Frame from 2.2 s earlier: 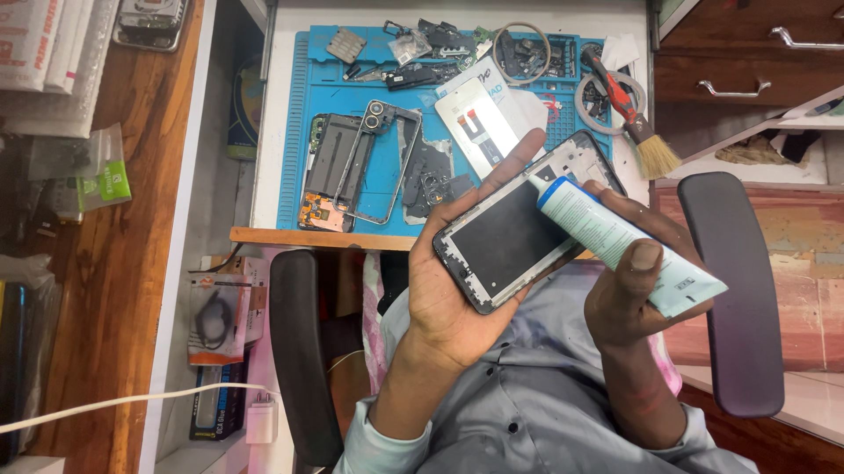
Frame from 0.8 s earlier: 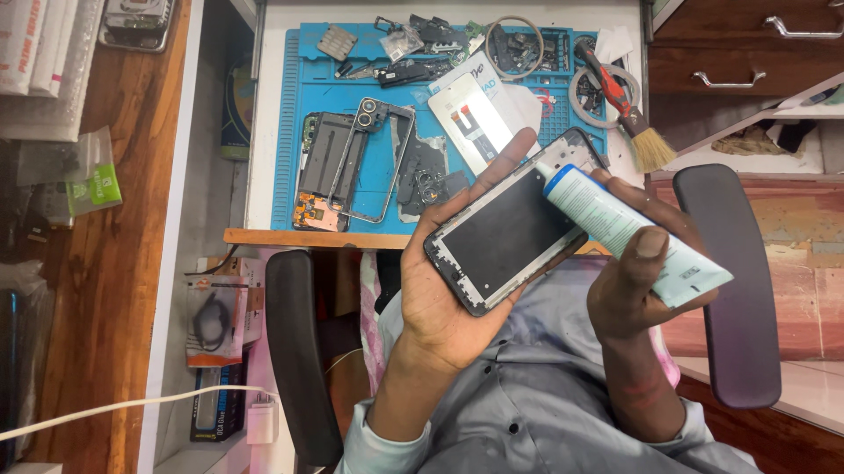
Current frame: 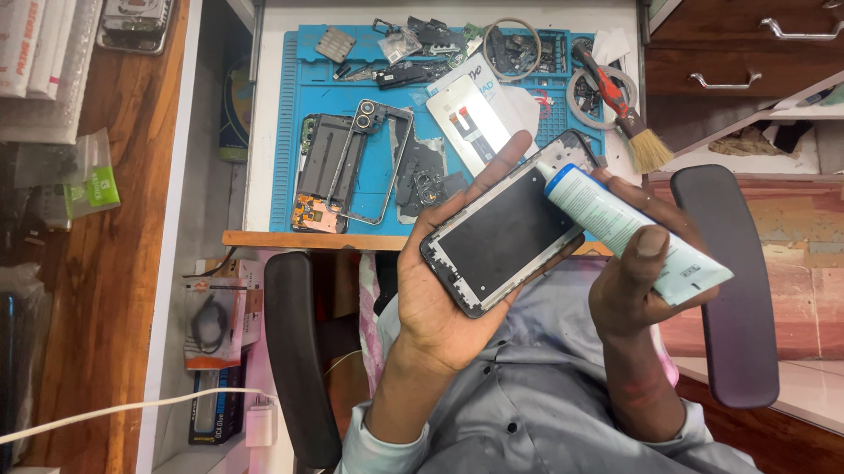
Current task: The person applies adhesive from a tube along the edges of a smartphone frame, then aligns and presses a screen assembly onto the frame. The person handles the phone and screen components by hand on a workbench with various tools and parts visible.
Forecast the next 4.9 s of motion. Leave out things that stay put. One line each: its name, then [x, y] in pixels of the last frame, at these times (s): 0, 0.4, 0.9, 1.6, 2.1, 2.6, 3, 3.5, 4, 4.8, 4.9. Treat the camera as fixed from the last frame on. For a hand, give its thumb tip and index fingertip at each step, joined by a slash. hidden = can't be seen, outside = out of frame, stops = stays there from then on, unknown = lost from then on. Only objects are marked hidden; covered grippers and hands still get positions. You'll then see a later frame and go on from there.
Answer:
right hand: [655, 228]/[629, 191] [651, 230]/[623, 190] [650, 227]/[623, 192] [657, 223]/[631, 187] [653, 228]/[629, 188] [657, 224]/[634, 185] [666, 217]/[646, 184] stops

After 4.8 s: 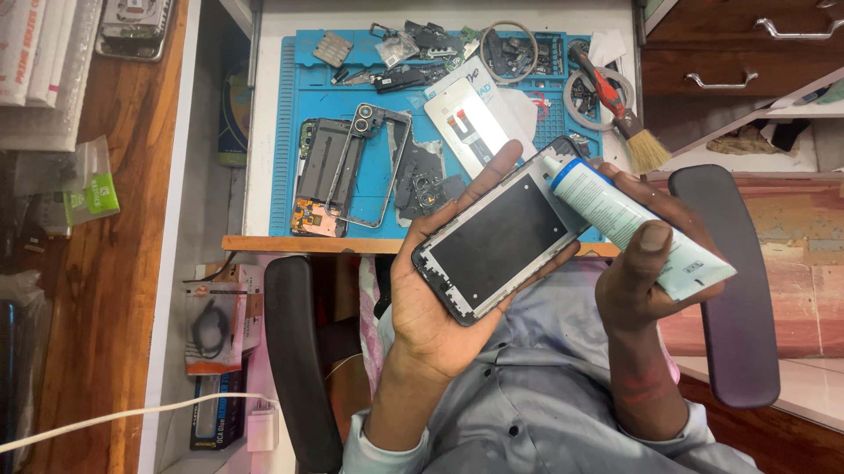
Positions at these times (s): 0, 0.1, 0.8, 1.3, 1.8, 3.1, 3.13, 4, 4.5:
smartphone frame: [505, 230] [505, 231] [506, 231] [505, 233] [504, 235] [497, 284] stops
adhesive tube with blue band: [636, 226] [641, 224] [634, 229] [644, 228] [640, 230] [656, 263] stops
left hand: [442, 197]/[512, 148] [444, 197]/[512, 151] [443, 198]/[512, 151] [440, 202]/[513, 155] [438, 205]/[513, 155] [467, 225]/[534, 187] [466, 227]/[534, 188] [461, 240]/[525, 199] [464, 232]/[528, 194]
right hand: [655, 224]/[636, 185] [661, 221]/[641, 183] [657, 226]/[634, 189] [671, 231]/[646, 197] [662, 239]/[641, 195] [682, 269]/[645, 222] [681, 269]/[644, 221] stops

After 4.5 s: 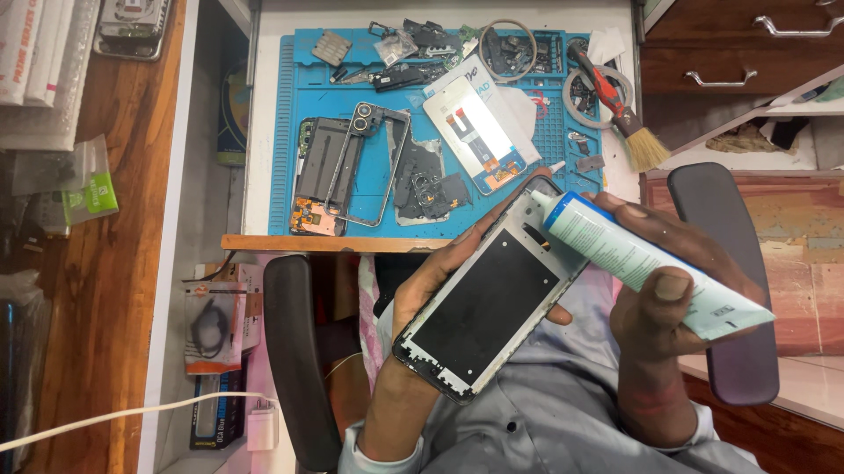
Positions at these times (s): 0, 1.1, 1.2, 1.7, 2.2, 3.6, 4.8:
left hand: [463, 234]/[527, 195] [464, 239]/[521, 189] [464, 234]/[528, 179] [467, 238]/[521, 181] [474, 248]/[519, 182] [472, 249]/[509, 175] [471, 254]/[508, 175]

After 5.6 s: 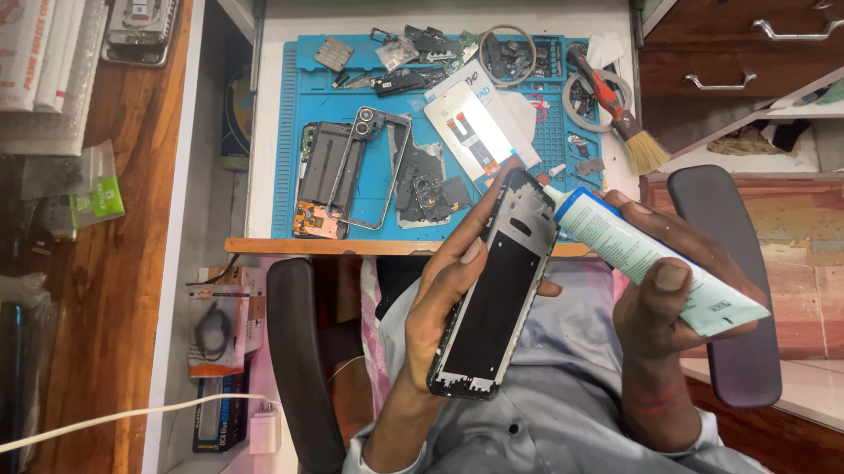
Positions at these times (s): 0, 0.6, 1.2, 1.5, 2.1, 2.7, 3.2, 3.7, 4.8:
smartphone frame: [494, 284] [489, 274] [529, 254] [506, 273] [510, 287] stops
adhesive tube with blue band: [654, 261] [668, 258] [640, 214] [632, 240] [606, 264] [603, 269] [602, 272] [610, 266] [618, 264]
left hand: [471, 252]/[506, 173] [458, 243]/[486, 170] [471, 312]/[445, 204] [372, 253]/[429, 212] [387, 237]/[491, 182] [389, 240]/[492, 174] [387, 237]/[495, 178] [390, 239]/[493, 169] [392, 241]/[489, 168]
right hand: [670, 257]/[643, 214] [713, 259]/[673, 217] [725, 207]/[630, 188] [724, 242]/[628, 221] [623, 268]/[593, 222] [617, 279]/[579, 231] [617, 282]/[581, 231] [625, 274]/[585, 224] [634, 271]/[604, 217]

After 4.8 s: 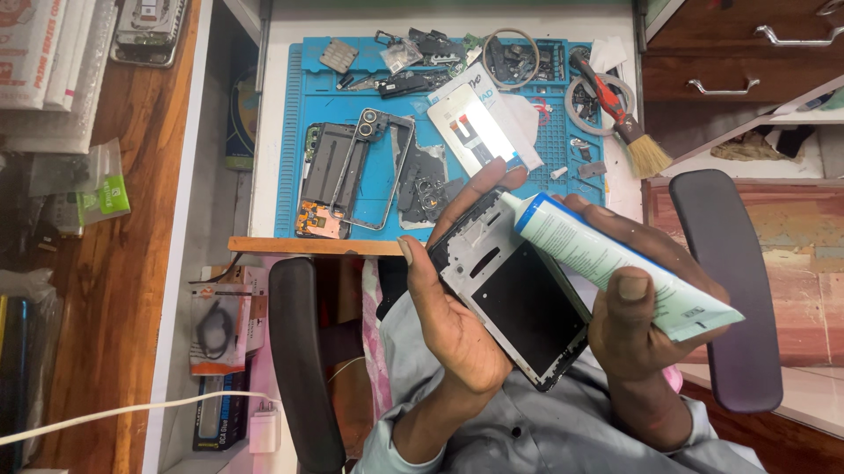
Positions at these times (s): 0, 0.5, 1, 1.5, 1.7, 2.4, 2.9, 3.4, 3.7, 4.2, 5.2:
smartphone frame: [510, 287] [511, 287] [510, 286] [513, 249] [532, 257] [551, 270] [522, 241] [535, 238] stops
adhesive tube with blue band: [620, 265] [623, 267] [625, 273] [658, 214] [678, 181] [691, 180] [712, 227] [593, 310] [582, 309] [578, 308] [586, 303]
left hand: [394, 239]/[491, 168] [392, 238]/[492, 169] [390, 241]/[488, 169] [417, 271]/[424, 157] [439, 278]/[431, 172] [449, 198]/[571, 159] [427, 193]/[518, 140] [458, 204]/[551, 161] [457, 205]/[550, 163] [453, 202]/[553, 161] [457, 204]/[553, 171]
right hand: [636, 271]/[606, 217] [640, 273]/[609, 218] [640, 278]/[615, 231] [745, 238]/[674, 181] [755, 195]/[667, 155] [764, 177]/[675, 175] [771, 260]/[702, 213] [616, 322]/[574, 259] [600, 313]/[564, 262] [589, 300]/[557, 260] [604, 301]/[572, 259]

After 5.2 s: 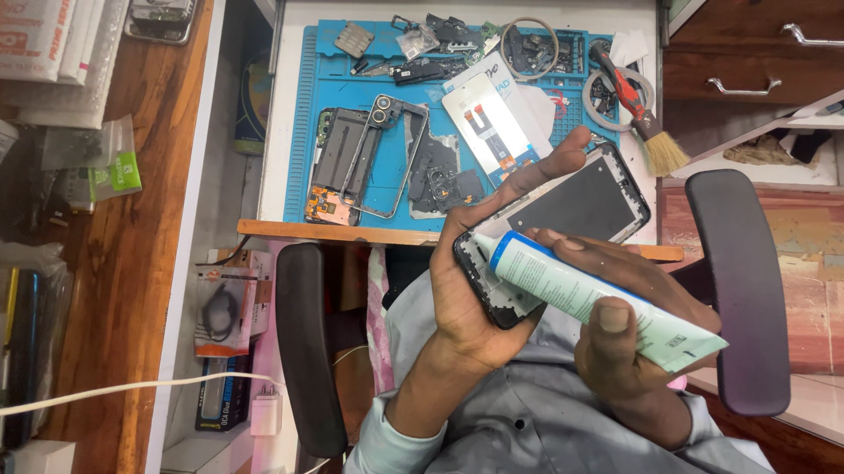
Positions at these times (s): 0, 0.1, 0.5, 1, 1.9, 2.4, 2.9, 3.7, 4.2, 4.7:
adhesive tube with blue band: [597, 299] [602, 296] [605, 296] [603, 299] [612, 297] [618, 291] [614, 294] [618, 294] [619, 296] [629, 288]
right hand: [618, 298]/[585, 255] [619, 295]/[584, 252] [625, 298]/[589, 250] [628, 300]/[588, 251] [635, 295]/[594, 248] [638, 288]/[596, 244] [640, 292]/[598, 248] [644, 295]/[601, 248] [642, 299]/[600, 247] [655, 284]/[608, 241]

